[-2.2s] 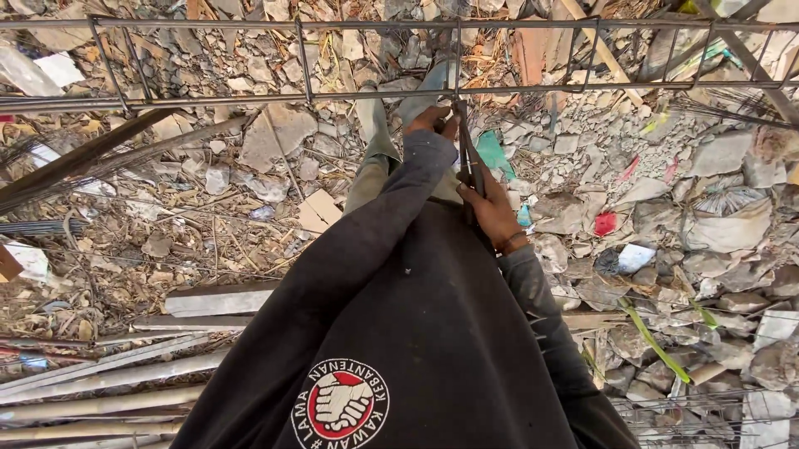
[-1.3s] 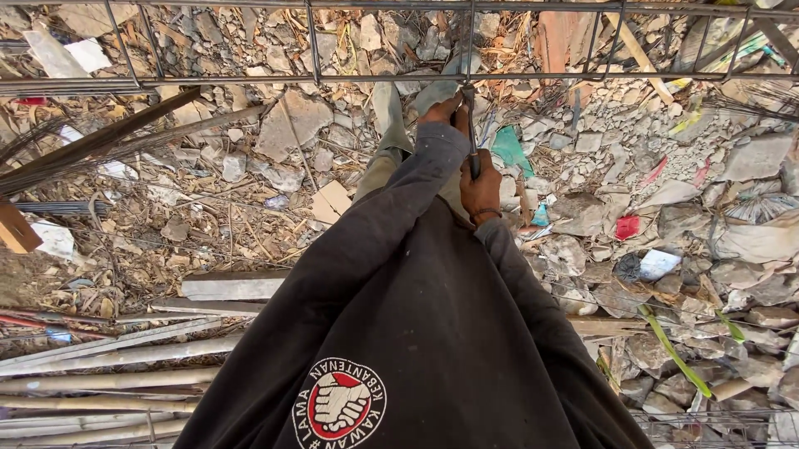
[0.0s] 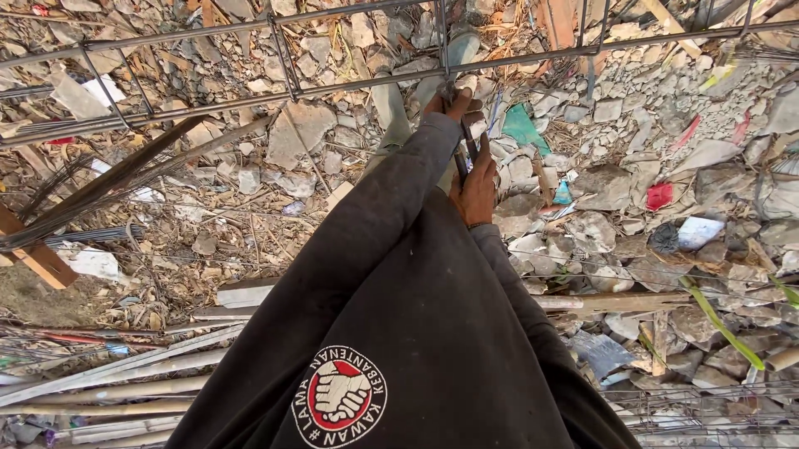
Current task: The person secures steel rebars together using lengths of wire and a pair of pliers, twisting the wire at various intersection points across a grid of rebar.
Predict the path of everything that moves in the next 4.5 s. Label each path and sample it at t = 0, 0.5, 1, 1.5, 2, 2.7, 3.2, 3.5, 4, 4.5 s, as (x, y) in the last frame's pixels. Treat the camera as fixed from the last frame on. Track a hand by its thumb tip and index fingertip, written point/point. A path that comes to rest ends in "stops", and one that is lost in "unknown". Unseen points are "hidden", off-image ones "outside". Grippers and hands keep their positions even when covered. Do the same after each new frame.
steel tying pliers: (464, 131) (460, 120) (457, 133) (463, 137) (465, 138) (462, 150) (467, 130) (460, 139) (455, 155) (513, 115)
left hand: (467, 90)/(465, 92) (460, 79)/(460, 92) (468, 85)/(469, 107) (474, 101)/(466, 117) (479, 108)/(468, 119) (465, 99)/(469, 117) (462, 103)/(465, 120) (465, 104)/(463, 123) (456, 104)/(458, 119) (494, 99)/(498, 104)
right hand: (458, 176)/(488, 137) (455, 167)/(480, 143) (454, 163)/(444, 166) (475, 159)/(451, 168) (478, 159)/(462, 179) (477, 165)/(456, 180) (480, 163)/(467, 171) (478, 159)/(452, 179) (470, 168)/(445, 178) (496, 172)/(477, 179)

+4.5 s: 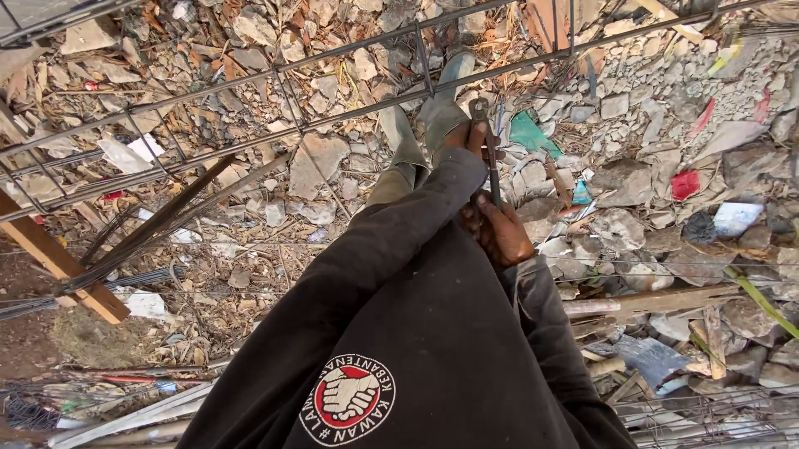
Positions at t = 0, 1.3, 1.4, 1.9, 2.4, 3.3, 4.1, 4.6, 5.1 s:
steel tying pliers: (486, 150) (577, 37) stops
short piece of tie wire: hidden (335, 82) (307, 94) (305, 104) (303, 114) (403, 131) (387, 84) (391, 79) (389, 74)
left hand: (481, 134)/(486, 138) (340, 99)/(348, 98) (322, 113)/(327, 113) (303, 122)/(297, 114) (295, 132)/(285, 134) (398, 153)/(403, 150) (389, 96)/(388, 94) (396, 97)/(398, 103) (393, 89)/(394, 100)
right hand: (487, 200)/(470, 207) (369, 53)/(354, 38) (304, 65)/(290, 63) (330, 96)/(314, 83) (319, 103)/(317, 95) (415, 95)/(414, 90) (380, 70)/(387, 70) (386, 58)/(389, 56) (394, 64)/(395, 58)

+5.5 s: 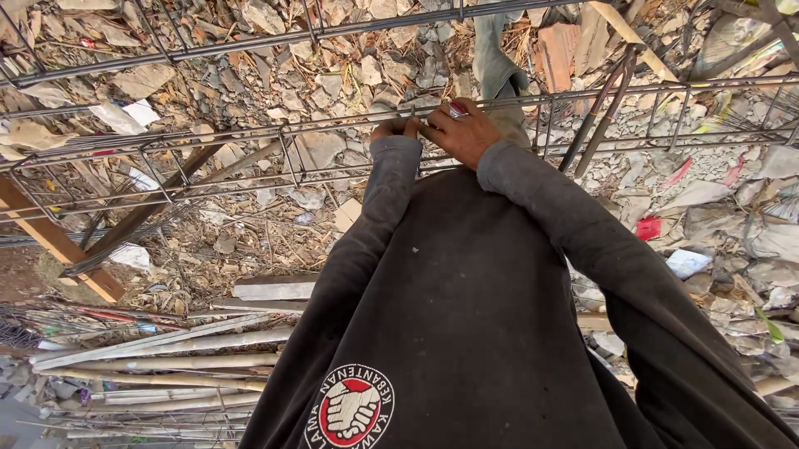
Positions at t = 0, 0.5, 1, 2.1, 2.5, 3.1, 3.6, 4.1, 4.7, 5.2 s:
steel tying pliers: (603, 109) (603, 109) (603, 109) (603, 109) (603, 109) (603, 109) (603, 109) (603, 109) (642, 55) (633, 133)
left hand: (415, 118)/(410, 126) (409, 124)/(405, 129) (409, 124)/(400, 120) (440, 116)/(439, 98) (453, 115)/(451, 110) (433, 120)/(428, 115) (433, 119)/(433, 114) (423, 78)/(428, 69) (428, 82)/(432, 74) (427, 101)/(440, 93)
right hand: (440, 137)/(422, 124) (417, 118)/(408, 91) (409, 97)/(399, 89) (446, 100)/(450, 95) (467, 122)/(463, 115) (433, 134)/(439, 124) (426, 137)/(423, 126) (447, 147)/(451, 116) (603, 95)/(647, 70) (609, 163)/(603, 136)

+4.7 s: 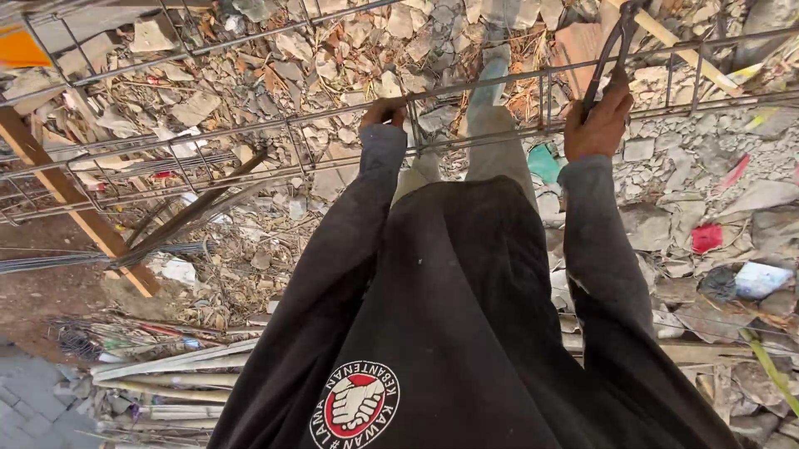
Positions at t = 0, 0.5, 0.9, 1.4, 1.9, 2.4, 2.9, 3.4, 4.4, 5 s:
steel tying pliers: (609, 60) (592, 134) (494, 177) (486, 174) (492, 168) (493, 160) (499, 149) (483, 171) (433, 179) (458, 199)
left hand: (400, 109)/(402, 102) (399, 126)/(410, 118) (443, 122)/(459, 113) (473, 140)/(470, 130) (486, 149)/(490, 146) (494, 144)/(500, 140) (496, 141)/(503, 137) (496, 147)/(505, 145) (470, 138)/(474, 155) (462, 126)/(468, 115)
right hand: (581, 104)/(620, 73) (568, 168)/(565, 142) (496, 200)/(485, 180) (484, 197)/(480, 168) (491, 179)/(482, 158) (493, 165)/(476, 159) (497, 135)/(475, 140) (478, 196)/(463, 197) (405, 193)/(410, 193) (447, 228)/(440, 192)

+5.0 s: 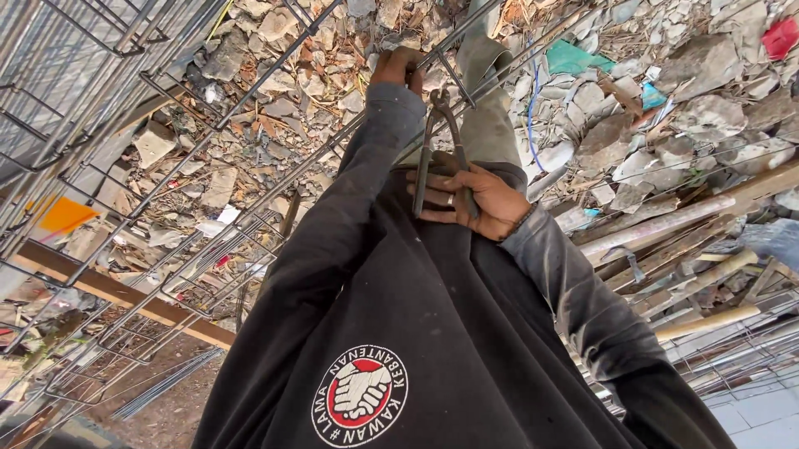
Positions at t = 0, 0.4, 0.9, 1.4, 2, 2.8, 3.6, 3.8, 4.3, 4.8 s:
steel tying pliers: (442, 147) (461, 142) (434, 122) (438, 126) (446, 119) (476, 127) (463, 116) (476, 104) (471, 21) (446, 25)
left hand: (419, 73)/(419, 59) (429, 73)/(425, 64) (428, 99)/(429, 89) (437, 98)/(439, 88) (450, 94)/(453, 85) (461, 72)/(478, 85) (442, 75)/(473, 81) (452, 70)/(474, 73) (453, 25)/(489, 12) (425, 30)/(468, 7)
right hand: (448, 182)/(426, 150) (466, 186)/(452, 147) (430, 167)/(434, 125) (424, 167)/(440, 125) (425, 147)/(439, 135) (477, 120)/(451, 140) (478, 108)/(460, 136) (482, 105)/(480, 126) (444, 14)/outside (434, 13)/outside

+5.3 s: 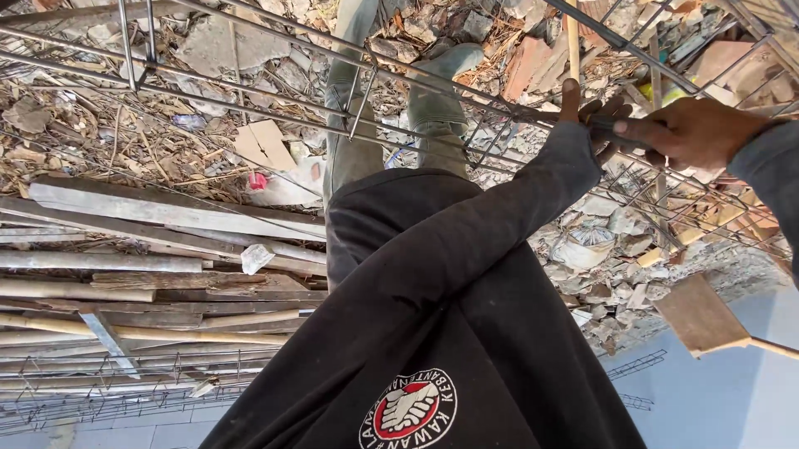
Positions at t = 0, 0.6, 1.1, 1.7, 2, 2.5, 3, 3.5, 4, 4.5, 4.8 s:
steel tying pliers: (587, 125) (571, 112) (560, 109) (577, 134) (677, 166) outside outside (788, 374) stops
left hand: (567, 88)/(608, 107) (566, 76)/(606, 94) (580, 69)/(608, 83) (582, 83)/(603, 94) (662, 108)/(659, 142) (534, 180)/(535, 153) (371, 121)/(361, 108) (315, 114)/(303, 120) (300, 118)/(285, 118) (49, 96)/(43, 101) outside
right hand: (627, 134)/(656, 138) (638, 125)/(653, 88) (626, 133)/(641, 84) (625, 122)/(640, 112) (661, 175)/(647, 169) (618, 197)/(614, 177) outside (447, 149)/(432, 129) (484, 134)/(474, 114) (443, 136)/(431, 118) (414, 136)/(403, 119)

